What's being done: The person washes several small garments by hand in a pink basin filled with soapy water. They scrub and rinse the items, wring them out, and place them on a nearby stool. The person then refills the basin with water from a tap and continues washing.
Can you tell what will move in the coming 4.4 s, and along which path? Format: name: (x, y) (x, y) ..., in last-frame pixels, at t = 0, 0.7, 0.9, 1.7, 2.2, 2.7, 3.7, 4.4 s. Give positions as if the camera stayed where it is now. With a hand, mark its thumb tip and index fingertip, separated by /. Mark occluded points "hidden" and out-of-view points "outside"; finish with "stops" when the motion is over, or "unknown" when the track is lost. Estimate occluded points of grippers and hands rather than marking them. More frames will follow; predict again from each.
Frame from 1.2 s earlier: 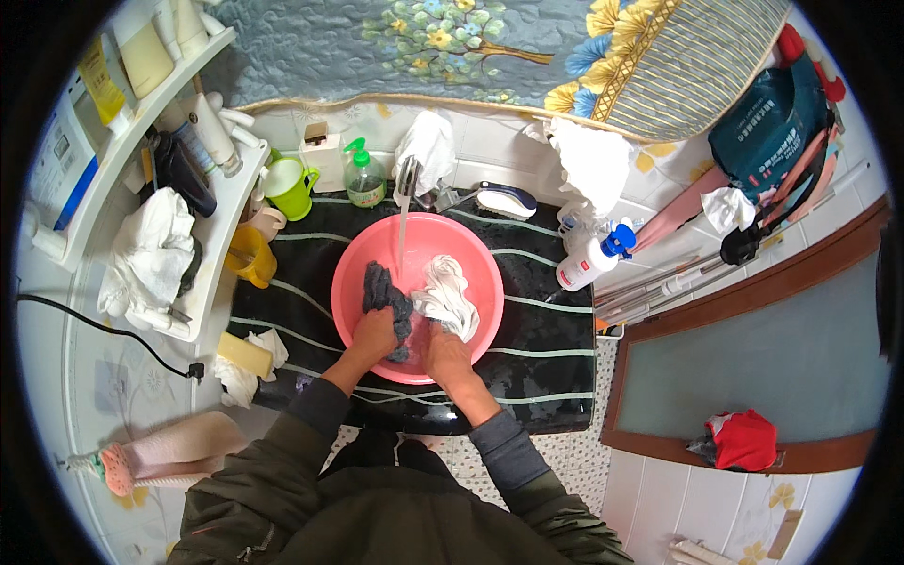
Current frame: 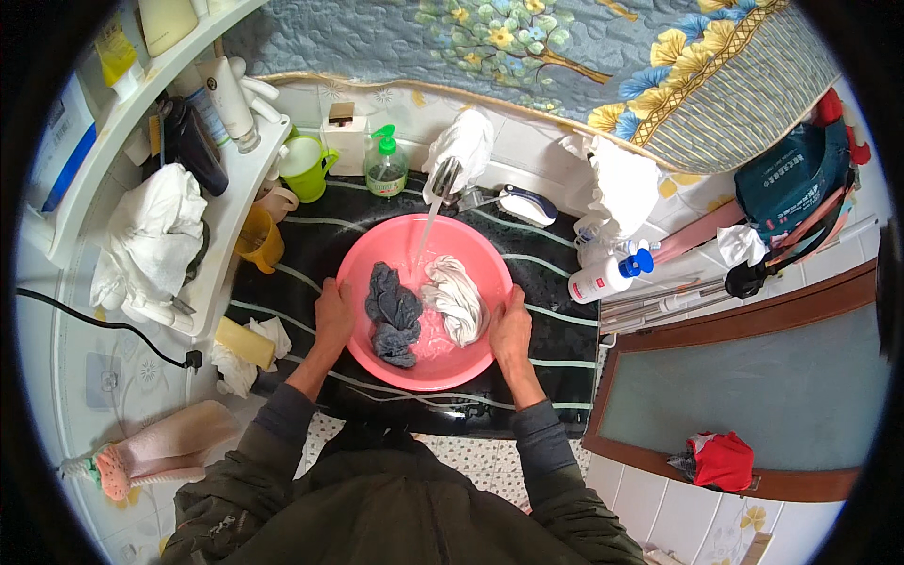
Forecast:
small dark gray garment: (393, 314) (393, 314) (397, 320) (395, 331) (395, 331) (389, 322) (414, 317) (416, 304)
small white garment: (453, 298) (450, 301) (446, 306) (441, 298) (450, 282) (430, 304) (455, 298) (455, 298)
left hand: (347, 280)/(340, 287) (386, 289)/(385, 260) (414, 304)/(405, 278) (417, 278)/(412, 273) (428, 259)/(427, 246) (383, 279)/(385, 262) (404, 304)/(395, 294) (396, 289)/(395, 274)
right hand: (499, 305)/(515, 288) (438, 297)/(460, 271) (442, 282)/(451, 273) (456, 282)/(465, 270) (468, 272)/(479, 254) (447, 298)/(452, 283) (447, 295)/(439, 288) (452, 308)/(450, 296)

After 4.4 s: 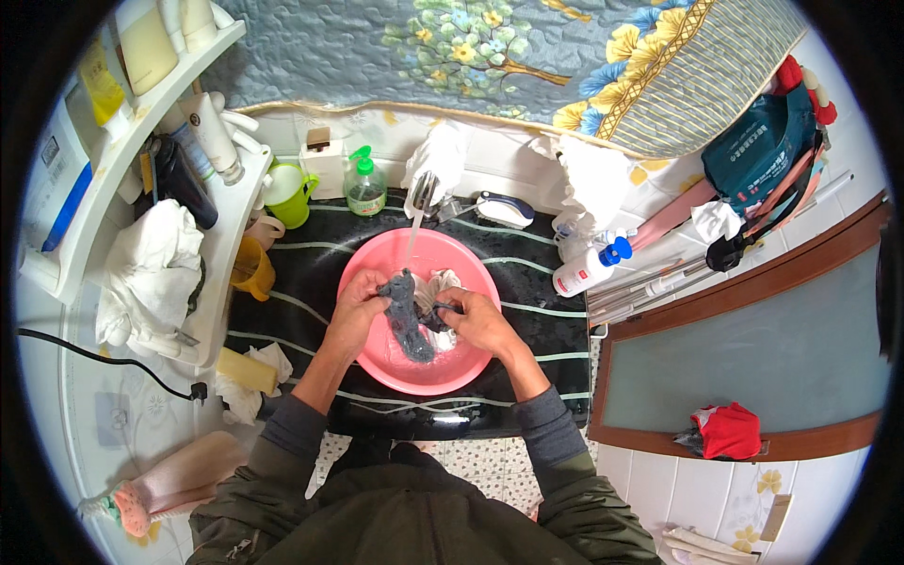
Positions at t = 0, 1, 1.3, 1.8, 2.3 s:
small dark gray garment: (408, 314) (391, 315) (393, 315) (411, 296) (406, 312)
left hand: (387, 302)/(385, 288) (388, 306)/(382, 288) (378, 318)/(387, 302) (368, 281)/(381, 260) (354, 287)/(354, 256)
right hand: (443, 314)/(440, 303) (413, 339)/(414, 321) (410, 340)/(419, 328) (439, 289)/(428, 290) (404, 295)/(395, 300)

